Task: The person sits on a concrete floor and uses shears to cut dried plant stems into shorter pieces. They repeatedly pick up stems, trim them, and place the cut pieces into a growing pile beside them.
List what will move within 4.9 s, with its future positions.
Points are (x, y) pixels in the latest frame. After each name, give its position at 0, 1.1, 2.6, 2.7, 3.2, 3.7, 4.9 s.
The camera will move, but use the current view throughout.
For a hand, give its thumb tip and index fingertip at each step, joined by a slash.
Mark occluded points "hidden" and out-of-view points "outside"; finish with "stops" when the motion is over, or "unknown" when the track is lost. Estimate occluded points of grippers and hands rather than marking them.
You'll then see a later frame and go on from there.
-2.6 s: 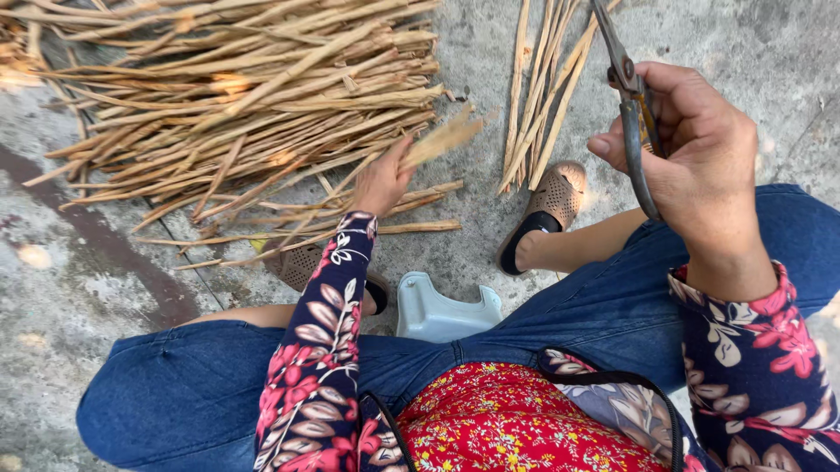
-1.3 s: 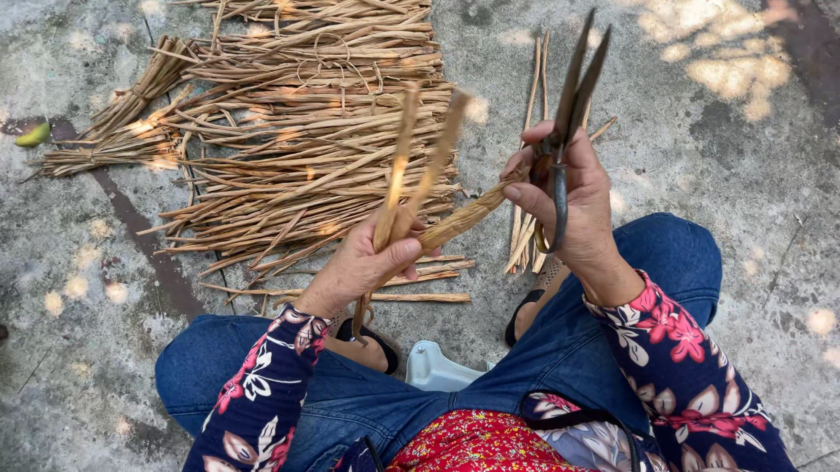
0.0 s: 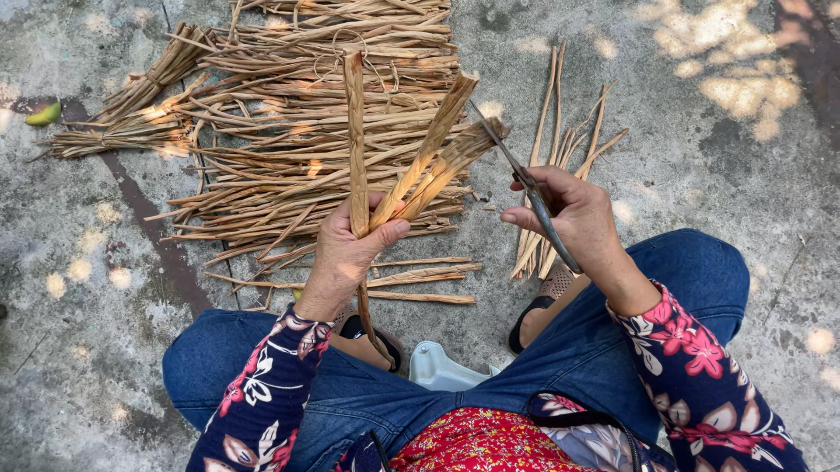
metal shears: (529, 187) (531, 186) (578, 146) (561, 155) (542, 178) (522, 208) (543, 204)
bunch of dried stems: (374, 220) (403, 223) (423, 179) (398, 179) (326, 179) (406, 238) (426, 276)
left hand: (404, 226)/(395, 202) (423, 232)/(426, 197) (380, 167)/(411, 159) (325, 144)/(347, 128) (324, 166)/(361, 161) (411, 241)/(441, 256) (423, 289)/(437, 301)
right hand: (505, 219)/(514, 188) (509, 215)/(516, 173) (529, 168)/(540, 141) (515, 181)/(521, 156) (516, 198)/(525, 174) (500, 234)/(496, 194) (522, 229)/(524, 206)

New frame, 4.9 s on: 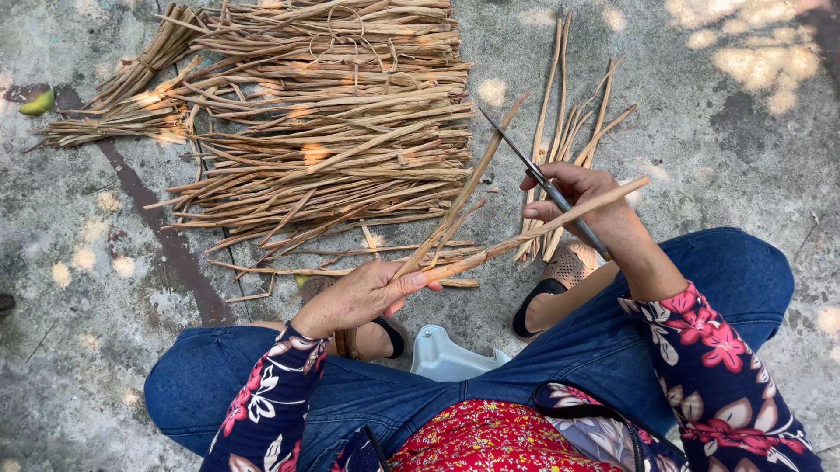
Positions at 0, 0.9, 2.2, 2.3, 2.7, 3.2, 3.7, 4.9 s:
metal shears: (546, 186) (502, 197) (586, 204) (590, 198) (684, 170) (708, 180) (614, 145) (612, 118)
bunch of dried stems: (427, 262) (388, 192) (565, 187) (568, 188) (549, 192) (549, 192) hidden hidden
bunch of dried stems: (367, 265) (367, 265) (367, 265) (367, 265) (367, 265) (391, 250) (439, 169) (427, 232)
left hand: (423, 275)/(438, 287) (402, 173)/(425, 187) (371, 208)/(350, 190) (386, 216)/(369, 198) (419, 268)/(425, 249) (426, 275)/(427, 266) (469, 206)/(470, 194) (426, 227)/(433, 226)
right hand: (524, 213)/(526, 188) (482, 239)/(485, 203) (564, 194)/(593, 201) (565, 184)/(591, 189) (702, 139)/(666, 161) (703, 187)/(693, 187) (589, 167)/(599, 142) (560, 162)/(589, 113)

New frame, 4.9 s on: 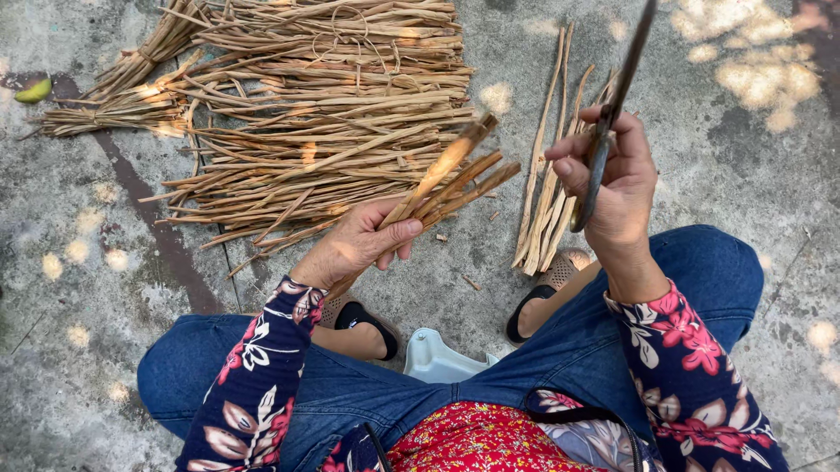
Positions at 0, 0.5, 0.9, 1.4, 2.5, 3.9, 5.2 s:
metal shears: (605, 125) (562, 136) (571, 136) (547, 159) (517, 201) (544, 183) (552, 143)
bunch of dried stems: (400, 220) (429, 235) (394, 212) (411, 222) (380, 208) (385, 221) (385, 188)
left hand: (419, 226)/(426, 226) (432, 239)/(440, 249) (411, 224)/(420, 205) (419, 233)/(431, 214) (399, 217)/(407, 199) (419, 250)/(421, 217) (383, 162)/(415, 159)
right hand: (553, 166)/(583, 118) (522, 180)/(543, 136) (531, 179)/(553, 129) (515, 192)/(533, 147) (501, 242)/(508, 193) (506, 216)/(515, 175) (512, 165)/(524, 142)

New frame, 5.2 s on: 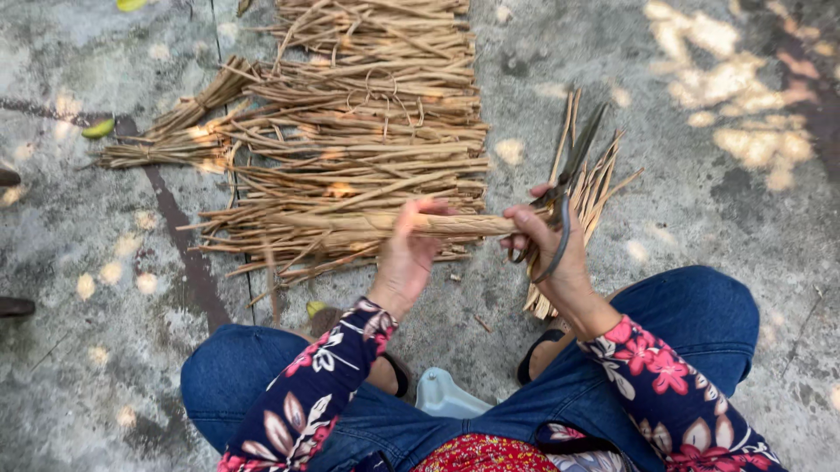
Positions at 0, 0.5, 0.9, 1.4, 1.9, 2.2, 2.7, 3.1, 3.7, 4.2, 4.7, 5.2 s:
metal shears: (560, 194) (498, 238) (498, 271) (502, 228) (496, 262) (503, 261) (498, 262) (492, 267) (569, 213) (561, 223) (546, 236) (519, 248)
bunch of dried stems: (413, 224) (305, 201) (324, 212) (339, 214) (412, 241) (406, 237) (407, 237) (419, 238) (399, 254) (389, 266) (381, 262) (395, 280)
left hand: (408, 204)/(435, 203) (244, 162)/(268, 139) (262, 165)/(286, 138) (342, 194)/(373, 181) (428, 243)/(452, 256) (423, 234)/(451, 237) (427, 240)/(432, 259) (436, 241)/(450, 233) (416, 261)/(420, 253) (404, 278)/(416, 250) (399, 268)/(408, 241) (417, 286)/(424, 263)
right hand: (524, 212)/(535, 192) (481, 257)/(482, 243) (484, 284)/(486, 267) (487, 255)/(498, 225) (484, 299)/(483, 248) (490, 293)/(488, 253) (482, 297)/(492, 250) (476, 296)/(485, 251) (543, 245)/(547, 204) (537, 249)/(545, 223) (522, 263)/(530, 231) (502, 276)/(511, 239)

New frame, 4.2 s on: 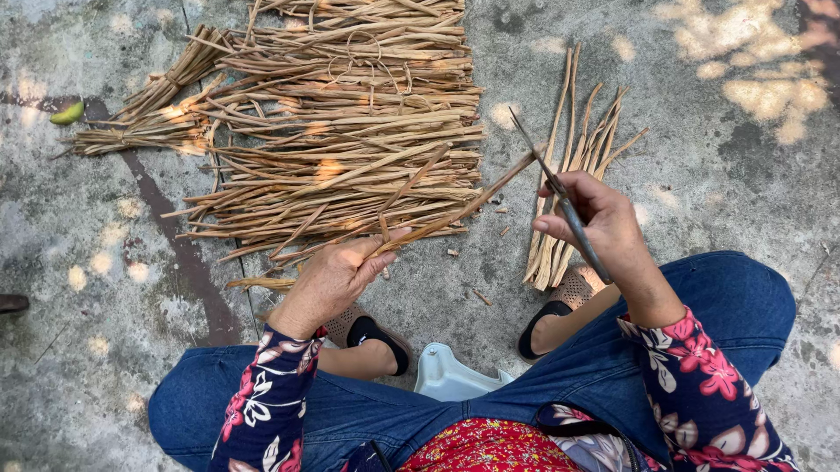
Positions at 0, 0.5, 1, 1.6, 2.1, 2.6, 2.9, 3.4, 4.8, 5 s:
metal shears: (560, 194) (544, 209) (516, 222) (542, 190) (427, 300) (541, 192) (588, 220) (594, 224) (635, 195) (625, 186)
bunch of dried stems: (378, 248) (369, 244) (385, 262) (345, 212) (348, 222) (528, 180) (585, 203) (568, 214) hidden hidden
left hand: (394, 261)/(406, 230) (388, 250)/(397, 221) (409, 268)/(415, 243) (372, 210)/(383, 189) (294, 156)/(303, 126) (321, 164)/(285, 116) (346, 172)/(320, 133) (357, 156)/(342, 127) (384, 226)/(383, 223) (395, 229)/(395, 218)
right hand: (535, 224)/(543, 194) (519, 239)/(527, 204) (498, 253)/(507, 213) (510, 227)/(521, 188) (405, 324)/(402, 273) (511, 187)/(533, 168) (559, 207)/(582, 208) (575, 209)/(605, 213) (613, 223)/(621, 197) (604, 218)/(611, 188)

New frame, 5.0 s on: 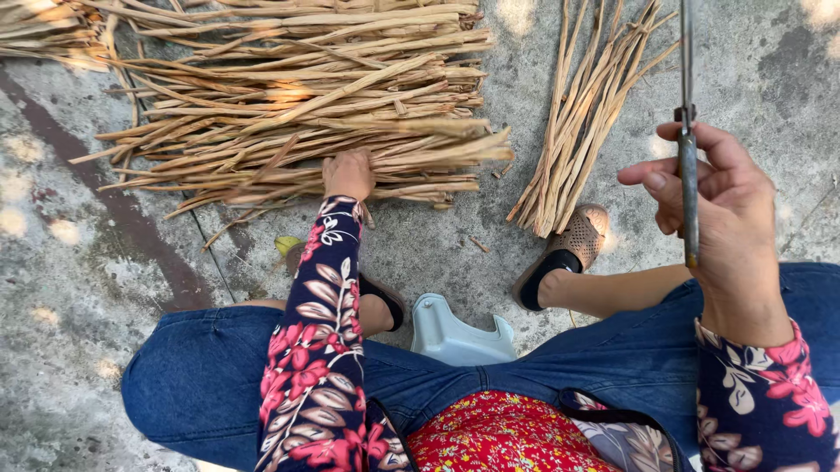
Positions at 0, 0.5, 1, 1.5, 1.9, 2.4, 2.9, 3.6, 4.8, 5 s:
metal shears: (686, 131) (663, 96) (625, 110) (589, 133) (558, 89) (673, 75) (638, 76) (648, 89) (719, 68) (613, 127)
bunch of broad dried stems: (361, 160) (364, 101) (355, 124) (478, 159) (452, 142) (410, 134) (445, 157) (461, 171) (363, 130) (314, 117)
left hand: (377, 160)/(375, 146) (388, 112)/(390, 103) (360, 161)/(373, 137) (453, 201)/(461, 182) (467, 157)/(481, 155) (432, 142)/(443, 122) (456, 171)/(463, 149) (462, 188)/(455, 184) (383, 144)/(390, 146) (344, 127)/(347, 126)
right hand: (652, 173)/(665, 131) (631, 134)/(643, 83) (605, 147)/(587, 86) (529, 138)/(529, 95) (493, 130)/(526, 54) (634, 69)/(668, 27) (572, 111)/(625, 78) (552, 132)/(630, 81) (649, 91)/(680, 18) (564, 141)/(588, 59)

